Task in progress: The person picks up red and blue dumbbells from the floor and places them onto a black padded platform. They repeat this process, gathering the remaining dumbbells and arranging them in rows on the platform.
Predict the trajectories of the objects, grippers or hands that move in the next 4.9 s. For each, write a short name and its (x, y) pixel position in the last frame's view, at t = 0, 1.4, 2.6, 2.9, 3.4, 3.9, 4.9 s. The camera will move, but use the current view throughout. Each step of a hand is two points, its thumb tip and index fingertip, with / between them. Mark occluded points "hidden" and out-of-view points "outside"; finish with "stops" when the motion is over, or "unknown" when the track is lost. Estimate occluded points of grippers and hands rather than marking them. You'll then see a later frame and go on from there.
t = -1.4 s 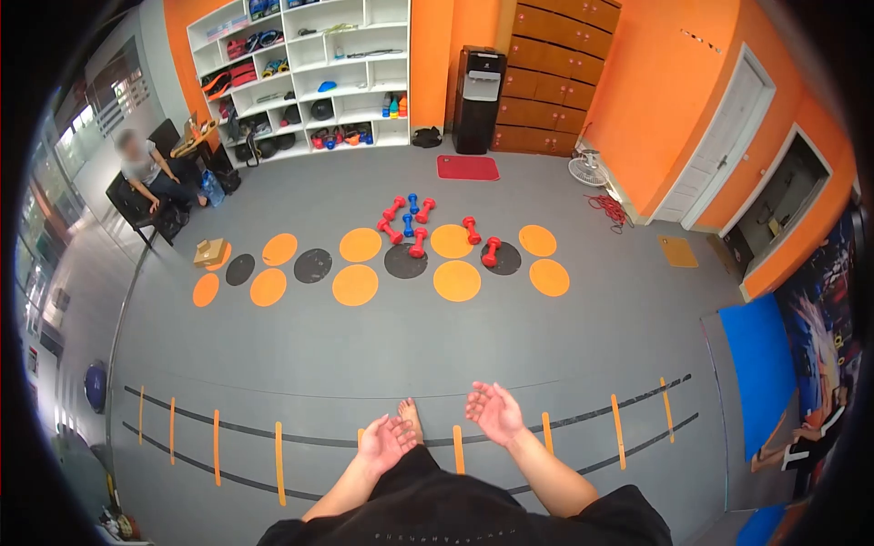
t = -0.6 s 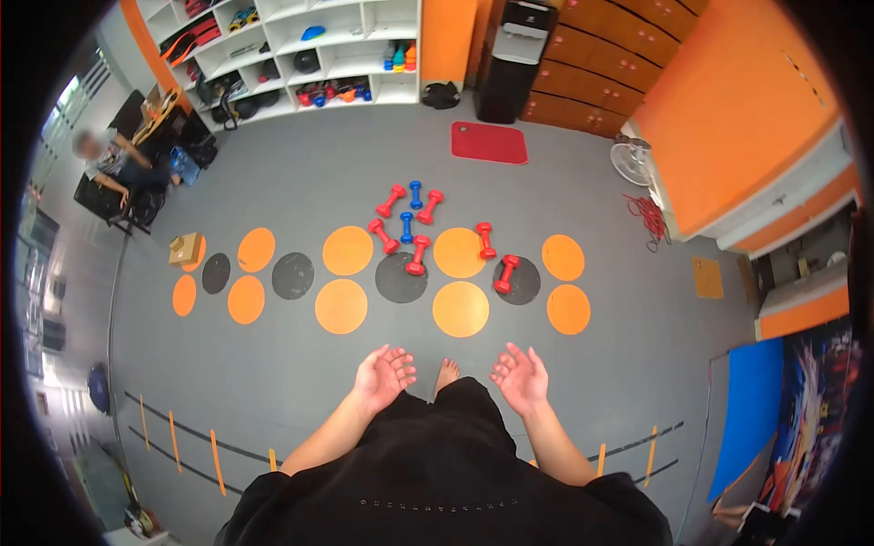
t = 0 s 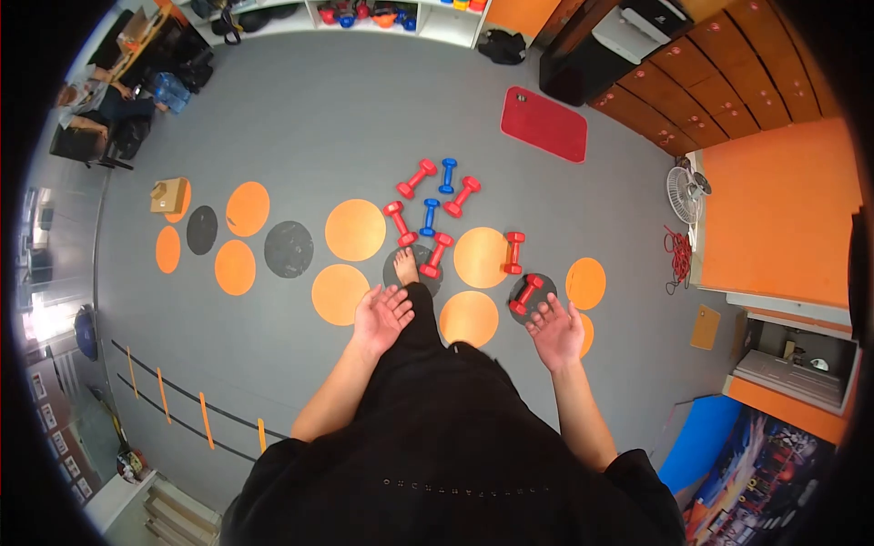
blue dumbbell: (429, 217) (427, 220) (491, 413) (516, 489) outside outside outside
blue dumbbell: (448, 176) (453, 190) (488, 492) outside outside outside outside
left hand: (379, 286)/(394, 291) (432, 218)/(429, 219) (523, 399)/(516, 392) (512, 504)/(515, 499) outside outside outside
right hand: (572, 301)/(551, 298) (473, 228)/(476, 233) (495, 498)/(485, 505) outside outside outside outside

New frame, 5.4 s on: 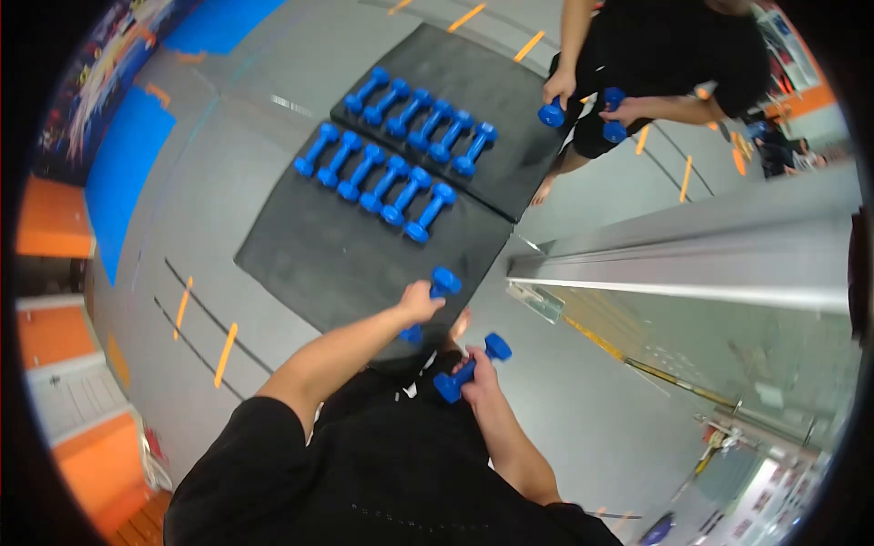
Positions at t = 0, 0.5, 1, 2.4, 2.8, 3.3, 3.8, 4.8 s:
blue dumbbell: (427, 304) (454, 230) (452, 225) (455, 223) (455, 223) (455, 223) hidden hidden
blue dumbbell: (472, 367) (498, 275) (479, 245) (478, 247) (478, 247) (478, 247) hidden hidden
left hand: (441, 301)/(430, 289) (469, 226)/(459, 224) (464, 222)/(456, 222) (427, 465)/(425, 458) outside outside outside outside
right hand: (467, 346)/(470, 355) (490, 258)/(495, 266) (469, 233)/(472, 236) (431, 343)/(438, 339) (466, 530)/(461, 520) outside/(503, 545) (579, 510)/(574, 509) outside

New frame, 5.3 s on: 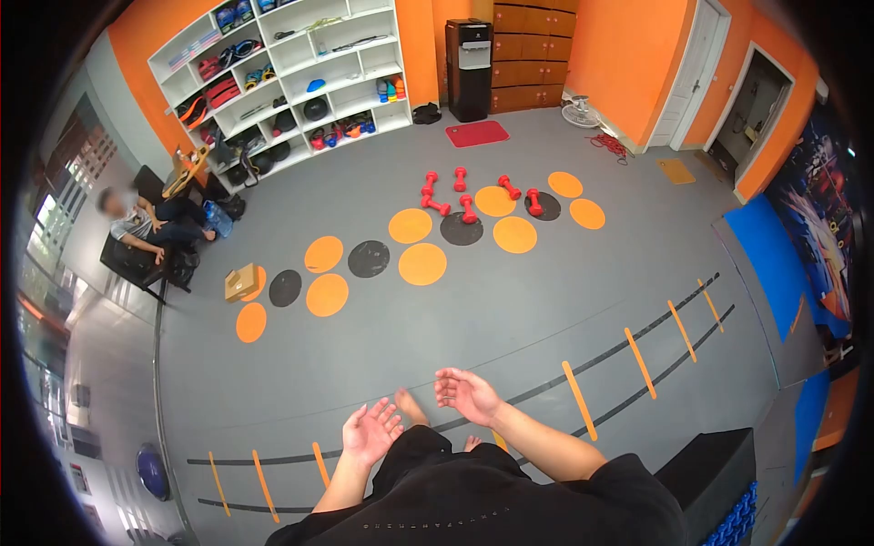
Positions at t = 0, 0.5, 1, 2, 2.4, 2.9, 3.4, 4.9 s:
red dumbbell: (429, 184) (429, 184) (429, 184) (429, 184) (429, 184) (427, 192) (399, 158) (655, 243)
red dumbbell: (436, 205) (436, 205) (436, 205) (436, 205) (436, 205) (435, 203) (455, 168) (633, 262)
left hand: (363, 405)/(384, 400) (391, 233)/(408, 238) (411, 180)/(421, 185) (400, 139)/(404, 143) (419, 169)/(419, 174) (421, 193)/(419, 197) (407, 153)/(407, 152) (663, 230)/(666, 235)
right hand: (457, 370)/(440, 376) (534, 251)/(523, 252) (535, 203)/(527, 203) (440, 155)/(438, 159) (435, 188)/(441, 188) (430, 201)/(432, 206) (449, 164)/(453, 169) (637, 258)/(637, 262)

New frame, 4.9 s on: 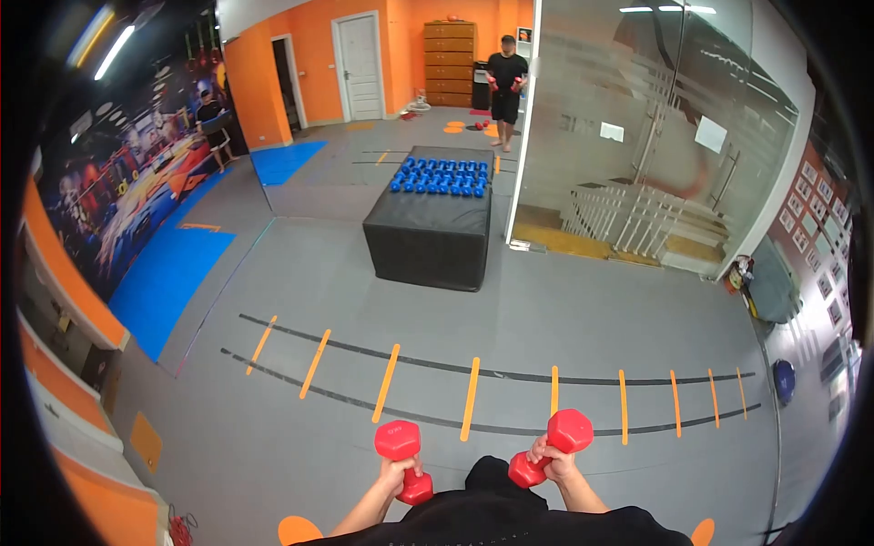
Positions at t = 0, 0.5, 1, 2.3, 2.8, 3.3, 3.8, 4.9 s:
red dumbbell: (406, 463) (386, 313) (360, 228) (385, 202) (386, 203) (386, 206) (386, 204) (378, 200)
red dumbbell: (550, 449) (498, 282) (430, 189) (397, 182) (396, 185) (397, 188) (396, 188) (381, 187)
left hand: (414, 464)/(414, 457) (394, 303)/(395, 302) (364, 218)/(364, 219) (390, 200)/(389, 201) (391, 203)/(390, 204) (391, 206)/(390, 209) (391, 204)/(389, 208) (400, 318)/(401, 329)
right hand: (538, 451)/(542, 447) (497, 294)/(497, 295) (441, 199)/(442, 204) (397, 194)/(398, 194) (395, 198)/(396, 198) (396, 202)/(397, 202) (396, 203)/(397, 204) (371, 218)/(378, 217)

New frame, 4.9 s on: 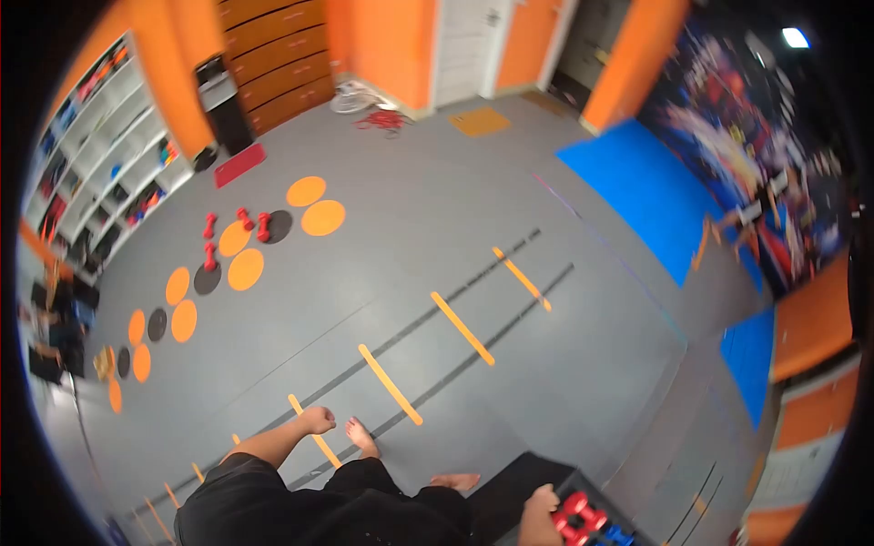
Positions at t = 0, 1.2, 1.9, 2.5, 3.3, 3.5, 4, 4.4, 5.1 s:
red dumbbell: (209, 255) (209, 255) (209, 255) (209, 255) (209, 255) (209, 255) (209, 257) (169, 244) (132, 216)
red dumbbell: (209, 225) (209, 225) (209, 225) (209, 225) (209, 225) (209, 225) (210, 226) (183, 215) (138, 203)
left hand: (337, 426)/(334, 419) (166, 266)/(177, 259) (149, 185)/(158, 179) (134, 186)/(141, 182) (171, 237)/(175, 240) (191, 245)/(193, 250) (210, 253)/(212, 257) (171, 242)/(170, 242) (134, 211)/(131, 215)
right hand: (549, 490)/(546, 499) (210, 209)/(206, 219) (200, 152)/(197, 159) (168, 144)/(166, 151) (185, 200)/(188, 205) (200, 218)/(207, 219) (206, 226)/(207, 227) (180, 218)/(180, 217) (140, 203)/(138, 206)

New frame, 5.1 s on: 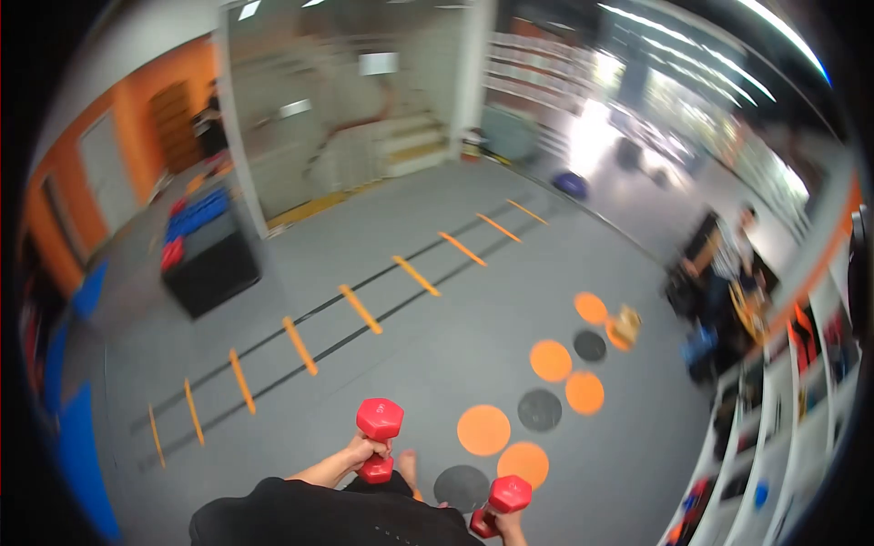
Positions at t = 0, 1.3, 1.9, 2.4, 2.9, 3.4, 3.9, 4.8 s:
red dumbbell: (377, 440) (179, 304) (168, 248) (171, 232) (183, 235) (188, 244) stops
red dumbbell: (500, 508) (231, 274) (201, 229) (199, 213) (201, 214) (201, 220) (195, 229) (196, 236)
left hand: (384, 453)/(387, 443) (184, 306)/(184, 302) (169, 249)/(171, 247) (173, 231)/(174, 231) (185, 231)/(185, 233) (189, 241)/(190, 243) stops
right hand: (487, 508)/(490, 502) (226, 280)/(225, 276) (197, 232)/(197, 228) (195, 214)/(196, 213) (199, 215)/(201, 215) (200, 221)/(202, 222) (193, 229)/(194, 229) (193, 236)/(196, 237)

